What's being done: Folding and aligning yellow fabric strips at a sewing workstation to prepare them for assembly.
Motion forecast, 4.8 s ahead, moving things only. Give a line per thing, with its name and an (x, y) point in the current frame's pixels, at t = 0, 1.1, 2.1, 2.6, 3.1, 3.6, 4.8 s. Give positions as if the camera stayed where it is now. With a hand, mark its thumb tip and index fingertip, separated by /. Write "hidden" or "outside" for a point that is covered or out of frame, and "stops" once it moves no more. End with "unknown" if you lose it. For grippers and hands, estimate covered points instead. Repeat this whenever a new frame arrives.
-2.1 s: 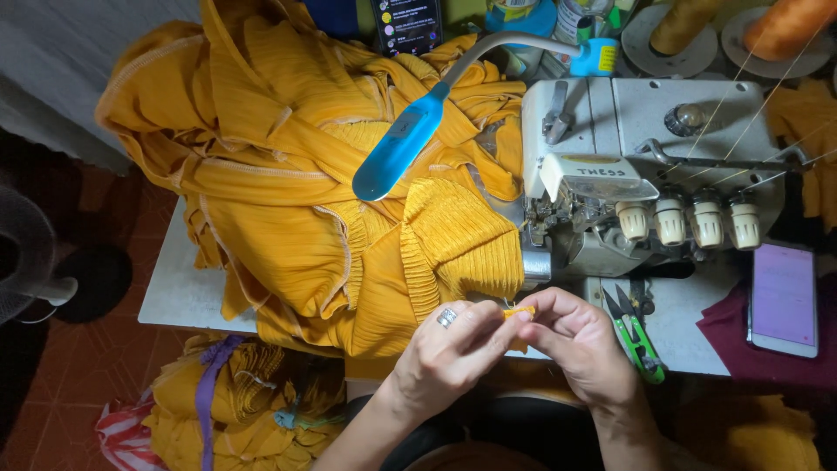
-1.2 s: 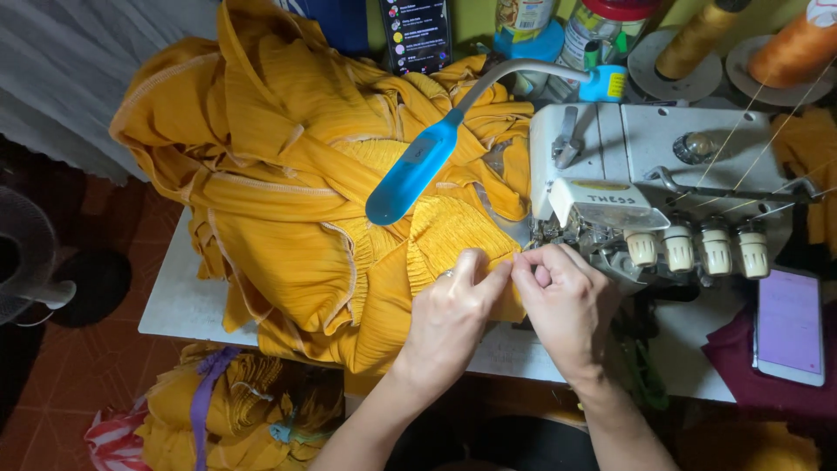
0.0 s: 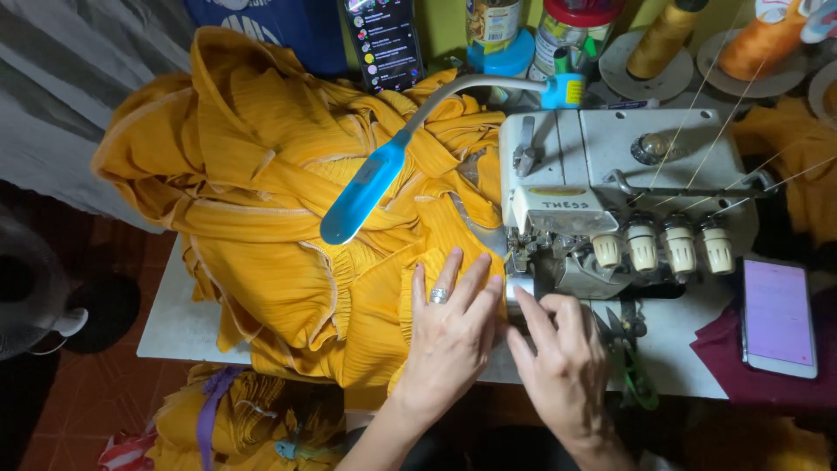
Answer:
yellow ribbed garment piece: (425, 268) (464, 284) (460, 293) (480, 297) (482, 311) (460, 289) (448, 273)
left hand: (492, 310)/(498, 278) (498, 356)/(510, 343) (523, 360)/(506, 358) (483, 251)/(460, 222) (528, 305)/(498, 263) (509, 360)/(500, 372) (505, 308)/(508, 309)
right hand: (514, 323)/(519, 291) (542, 340)/(520, 327) (536, 369)/(512, 354) (528, 357)/(510, 363) (523, 360)/(515, 364) (527, 364)/(514, 362) (525, 371)/(516, 382)

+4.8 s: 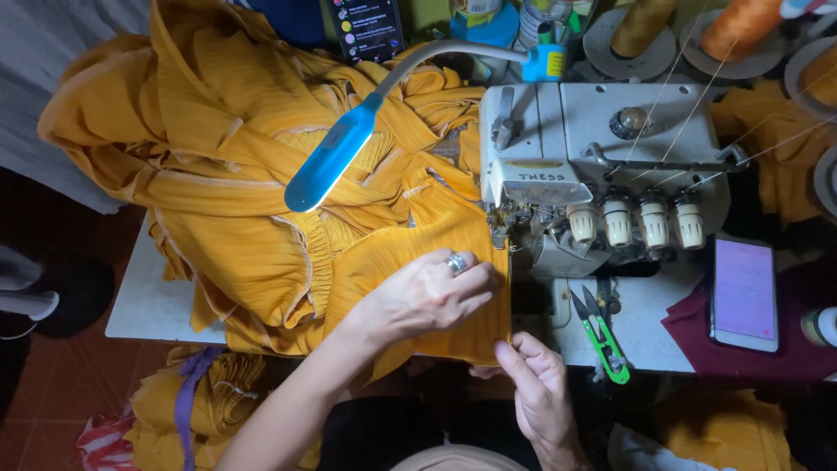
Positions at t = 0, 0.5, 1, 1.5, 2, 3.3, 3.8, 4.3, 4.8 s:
yellow ribbed garment piece: (425, 249) (420, 234) (418, 235) (395, 227) (391, 231) (455, 292) (460, 299) (455, 272) (457, 300)
yellow fabric strip: hidden hidden hidden hidden hidden (365, 406) (365, 406) (517, 385) outside
left hand: (480, 282)/(484, 283) (463, 242)/(479, 233) (475, 325)/(495, 288) (464, 268)/(487, 241) (480, 243)/(461, 238) (464, 448)/(411, 370) outside/(435, 439) outside/(269, 467) outside
right hand: (499, 346)/(491, 356) (504, 299)/(498, 328) (509, 282)/(506, 303) (512, 266)/(509, 309) (425, 320)/(441, 314) (457, 403)/(448, 385) (471, 452)/(431, 422) (523, 406)/(539, 382) outside

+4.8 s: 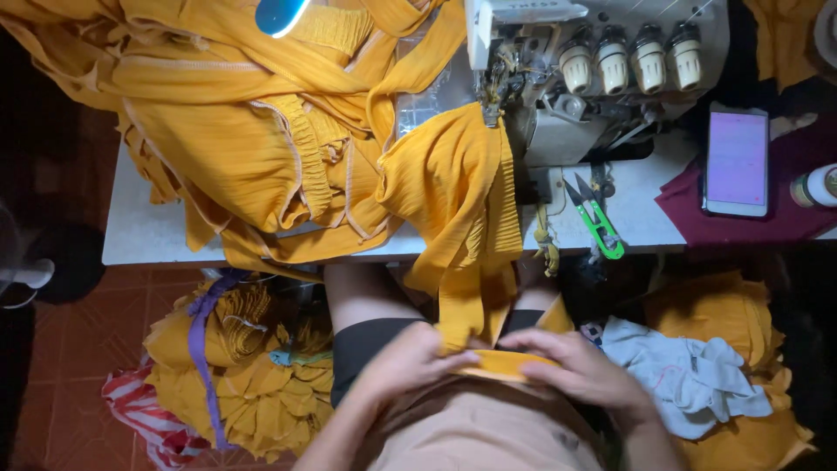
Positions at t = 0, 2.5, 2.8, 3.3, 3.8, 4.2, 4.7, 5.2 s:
yellow ribbed garment piece: (451, 183) (444, 181) (468, 184) (469, 182) (442, 189) (430, 167) (445, 160) (441, 178)
yellow fabric strip: (504, 364) (544, 325) (414, 310) (446, 91) (419, 54) stops
left hand: (478, 362)/(486, 353) (402, 228)/(416, 237) (491, 241)/(495, 245) (453, 60)/(431, 72) (420, 126)/(405, 91) (390, 225)/(403, 216) (425, 237)/(432, 225) (413, 281)/(411, 262)
right hand: (521, 367)/(501, 347) (550, 307)/(534, 302) (427, 260)/(422, 229) (436, 282)/(424, 266) (437, 286)/(414, 279) (450, 226)/(495, 188) (467, 242)/(468, 231) unknown

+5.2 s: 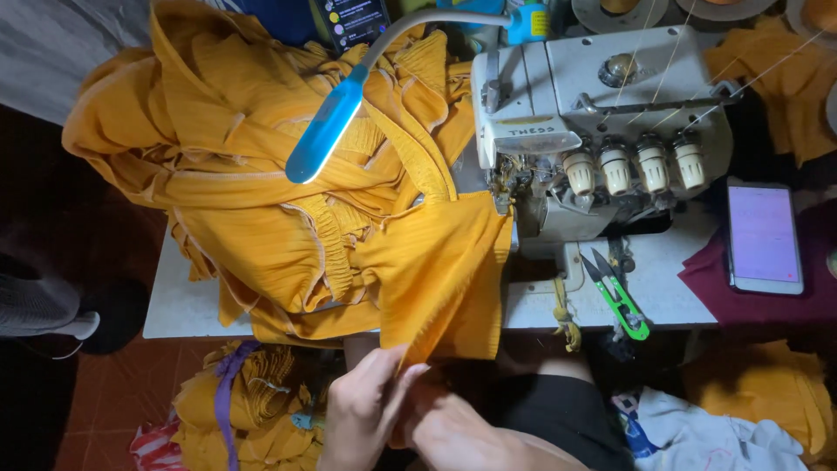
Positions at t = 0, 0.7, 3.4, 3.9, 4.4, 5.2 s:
yellow ribbed garment piece: (445, 268) (450, 284) (457, 273) (445, 248) (425, 194) (412, 143)
left hand: (419, 372)/(416, 352) outside (424, 271)/(426, 242) (426, 186)/(402, 158) (497, 252)/(482, 219) (472, 177)/(453, 119)

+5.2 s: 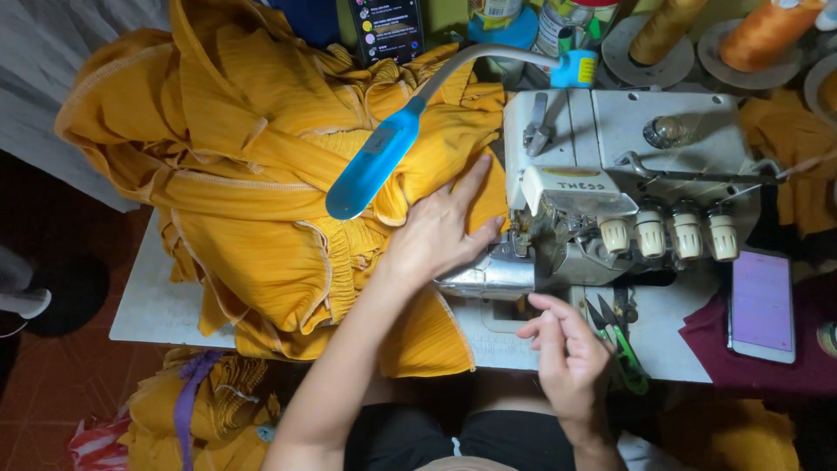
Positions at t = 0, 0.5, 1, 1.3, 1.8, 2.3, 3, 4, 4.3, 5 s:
yellow ribbed garment piece: (438, 170) (434, 228) (422, 233) (420, 237) (447, 261) (433, 258) (441, 270) (444, 265) (432, 253) (427, 256)
left hand: (498, 215)/(483, 152) (483, 275)/(478, 232) (505, 338)/(517, 279) (520, 325)/(532, 261) (444, 270)/(457, 236) (489, 363)/(457, 350) outside/(587, 400) (542, 407)/(570, 405) (529, 364)/(560, 336) (545, 340)/(520, 321)
right hand: (545, 318)/(530, 301) (481, 316)/(487, 290) (483, 374)/(486, 379) (498, 359)/(500, 341) (473, 372)/(469, 372) (472, 428)/(478, 433) (556, 421)/(556, 418) (590, 407)/(555, 395) (544, 378)/(537, 372) (524, 366)/(515, 365)

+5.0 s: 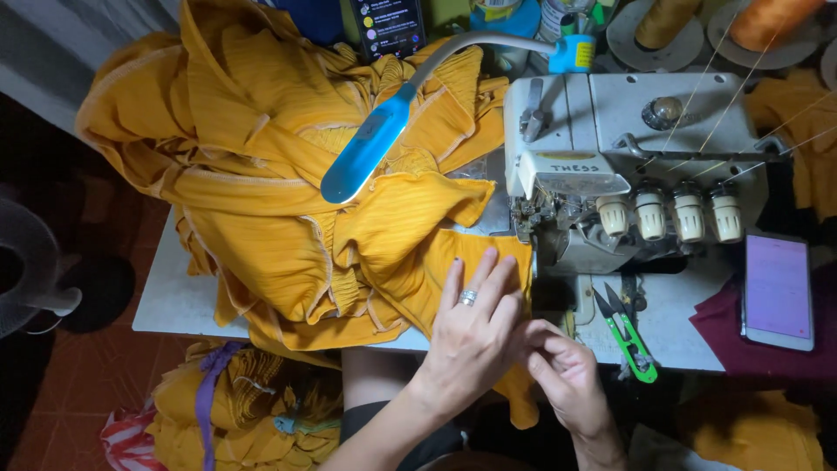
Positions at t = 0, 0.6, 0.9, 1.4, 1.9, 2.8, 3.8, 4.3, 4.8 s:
yellow ribbed garment piece: (425, 242) (448, 259) (418, 232) (413, 213) (415, 217) (416, 226) (431, 232) (438, 234) (435, 240)
left hand: (539, 321)/(515, 304) (471, 200)/(475, 202) (477, 261)/(492, 217) (497, 272)/(482, 268) (499, 244)/(507, 229) (516, 260)/(518, 245) (530, 356)/(540, 284) (482, 275)/(504, 265) (494, 308)/(506, 294)
right hand: (522, 350)/(513, 350) (511, 359)/(500, 362) (511, 348)/(506, 342) (530, 255)/(525, 259) (527, 237)/(529, 246) (543, 276)/(523, 242) (530, 319)/(526, 332) (510, 316)/(512, 306) (501, 338)/(495, 304)

